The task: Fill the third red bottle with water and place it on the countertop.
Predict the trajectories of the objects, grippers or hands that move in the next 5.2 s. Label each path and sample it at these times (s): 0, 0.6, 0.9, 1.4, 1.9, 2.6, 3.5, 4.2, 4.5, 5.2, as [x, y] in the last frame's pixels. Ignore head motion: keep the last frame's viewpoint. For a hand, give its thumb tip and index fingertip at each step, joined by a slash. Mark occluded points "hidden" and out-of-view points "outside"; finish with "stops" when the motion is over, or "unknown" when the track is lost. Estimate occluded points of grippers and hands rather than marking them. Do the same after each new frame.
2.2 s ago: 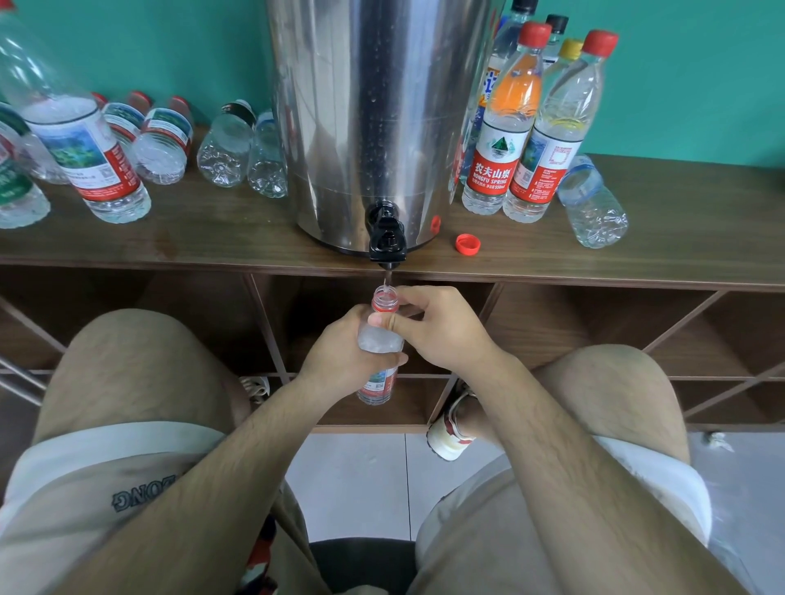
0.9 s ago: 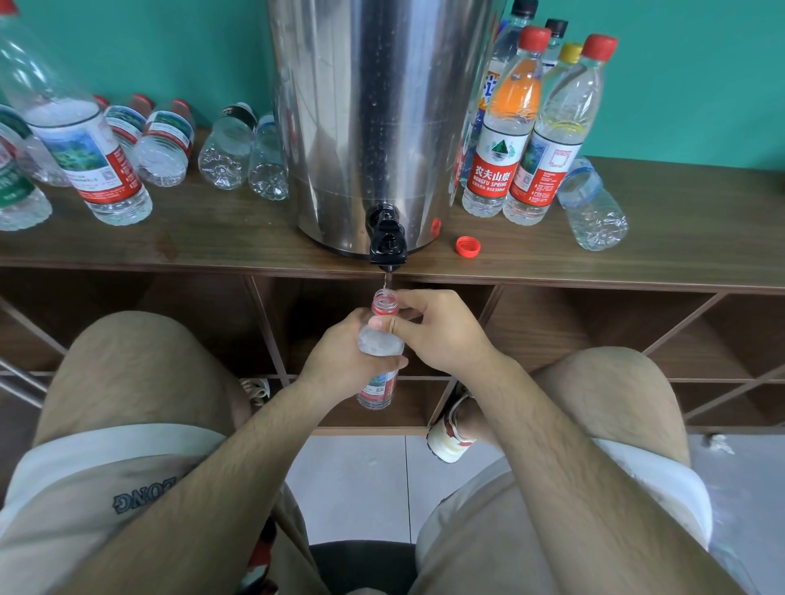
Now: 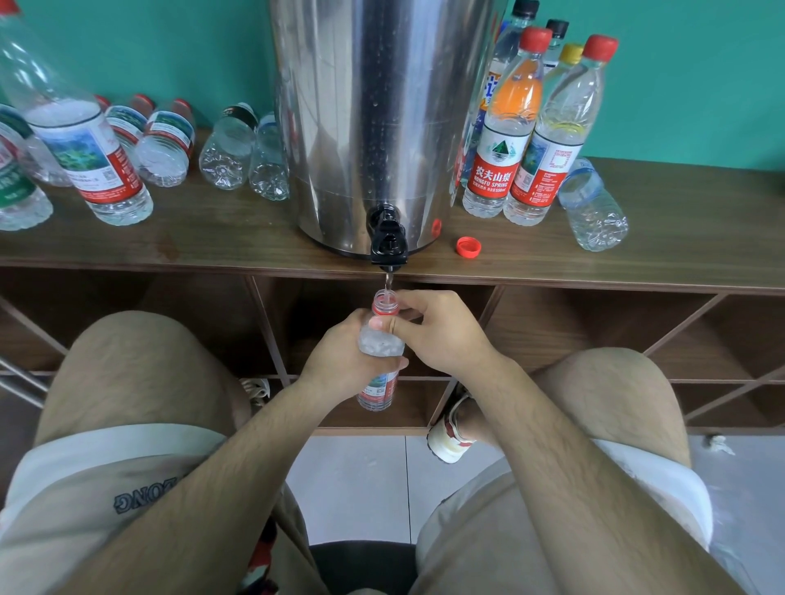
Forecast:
clear bottle with red label: [380, 353] [380, 354] [380, 352] [380, 352] [381, 350] [380, 346] [380, 341] [381, 353] [385, 370] [391, 401]
red bottle cap: [469, 247] [469, 247] [469, 247] [469, 247] [469, 247] hidden hidden [444, 272] [418, 310] [423, 328]
black dispenser tap lever: [389, 247] [389, 247] [389, 247] [389, 247] [389, 247] [389, 247] [388, 197] stops
left hand: [407, 358]/[386, 318] [405, 360]/[385, 321] [405, 356]/[385, 321] [406, 354]/[386, 320] [407, 354]/[386, 317] [407, 350]/[383, 319] [406, 349]/[381, 315] [408, 362]/[384, 324] [417, 376]/[398, 328] [425, 398]/[415, 346]
right hand: [378, 314]/[377, 303] [375, 315]/[377, 302] [375, 313]/[376, 300] [375, 314]/[376, 302] [374, 315]/[378, 299] [408, 255]/[393, 221] [408, 199]/[388, 202] [436, 287]/[441, 254] [414, 322]/[404, 293] [410, 338]/[426, 319]

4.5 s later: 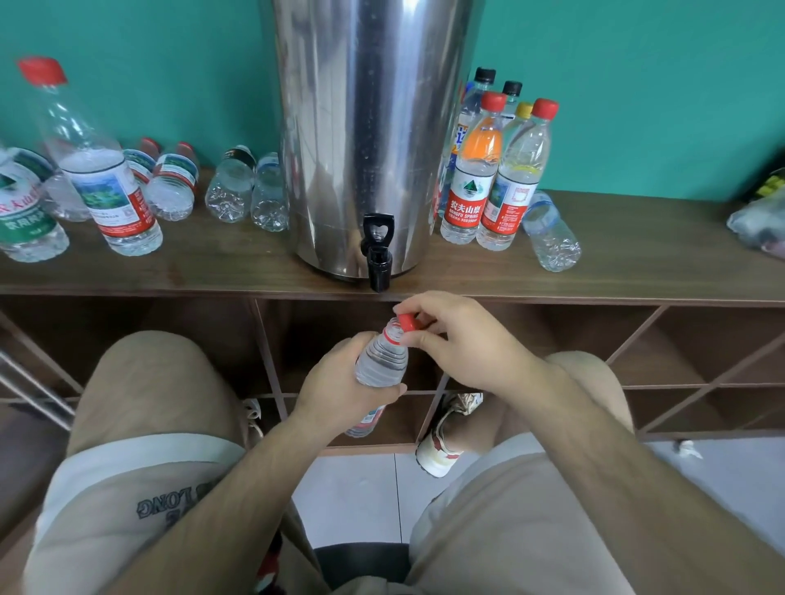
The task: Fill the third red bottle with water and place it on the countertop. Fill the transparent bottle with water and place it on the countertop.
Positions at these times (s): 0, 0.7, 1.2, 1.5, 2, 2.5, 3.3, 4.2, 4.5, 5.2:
clear bottle with red label: [378, 378] [386, 397] [394, 401] [395, 399] [405, 368] [499, 236] [487, 185] [483, 191] stops
red bottle cap: [406, 323] [411, 333] [410, 327] [410, 322] [428, 285] [533, 150] [505, 118] stops
transparent bottle with blue label: [551, 233] [551, 233] [551, 233] [551, 233] [551, 233] [551, 233] [551, 233] [565, 247] [521, 293] [330, 354]
white bottle cap: hidden hidden hidden hidden hidden hidden [556, 171] [573, 173] [603, 209] hidden
left hand: [406, 383]/[388, 342] [414, 401]/[404, 356] [438, 396]/[416, 335] [432, 391]/[419, 336] [449, 360]/[435, 313] [547, 218]/[543, 161] [486, 210]/[484, 155] [613, 224]/[571, 215] [566, 313]/[560, 248] [356, 371]/[355, 330]
right hand: [402, 334]/[393, 310] [400, 346]/[413, 331] [382, 296]/[432, 322] [376, 323]/[421, 312] [403, 271]/[456, 301] [528, 150]/[545, 164] [484, 231]/[510, 185] [578, 299]/[615, 266] [615, 259]/[619, 243] [411, 308]/[412, 346]

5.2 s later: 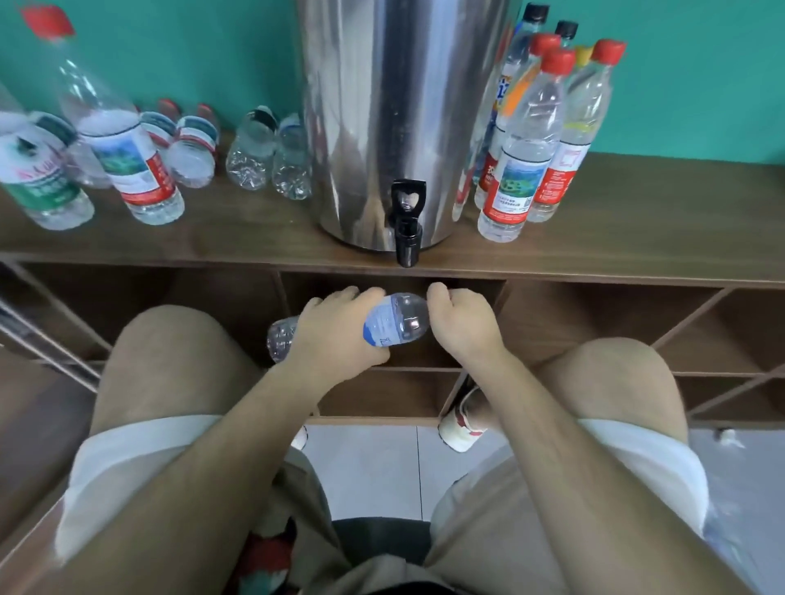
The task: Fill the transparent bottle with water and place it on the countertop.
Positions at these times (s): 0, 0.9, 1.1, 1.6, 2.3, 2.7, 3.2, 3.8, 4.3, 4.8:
transparent bottle with blue label: [353, 329] [388, 333] [392, 327] [399, 322] [399, 324] [398, 325] [398, 327] stops
black dispenser tap lever: [408, 198] [408, 198] [408, 198] [407, 201] [402, 244] stops
left hand: [380, 348]/[379, 305] [417, 348]/[402, 312] [421, 339]/[402, 299] [426, 333]/[408, 292] [429, 333]/[414, 292] [426, 337]/[413, 293] [427, 340]/[413, 293] [425, 344]/[410, 297] stops
right hand: [439, 284]/[439, 325] [457, 252]/[468, 254] [457, 244]/[470, 239] [393, 217]/[396, 214] [422, 264]/[424, 211] [413, 283]/[414, 269] [406, 290]/[409, 275] [403, 293]/[407, 280] stops

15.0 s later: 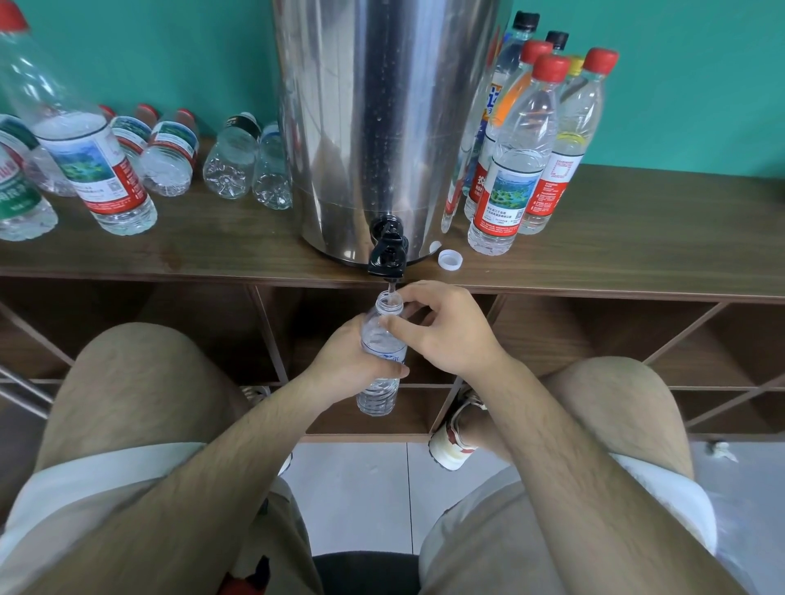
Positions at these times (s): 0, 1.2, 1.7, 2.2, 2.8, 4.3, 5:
right hand: [389, 317]/[386, 302] [389, 319]/[387, 304] [387, 319]/[385, 305] [388, 318]/[385, 305] [388, 318]/[385, 304] [382, 319]/[382, 302] [413, 268]/[400, 255]

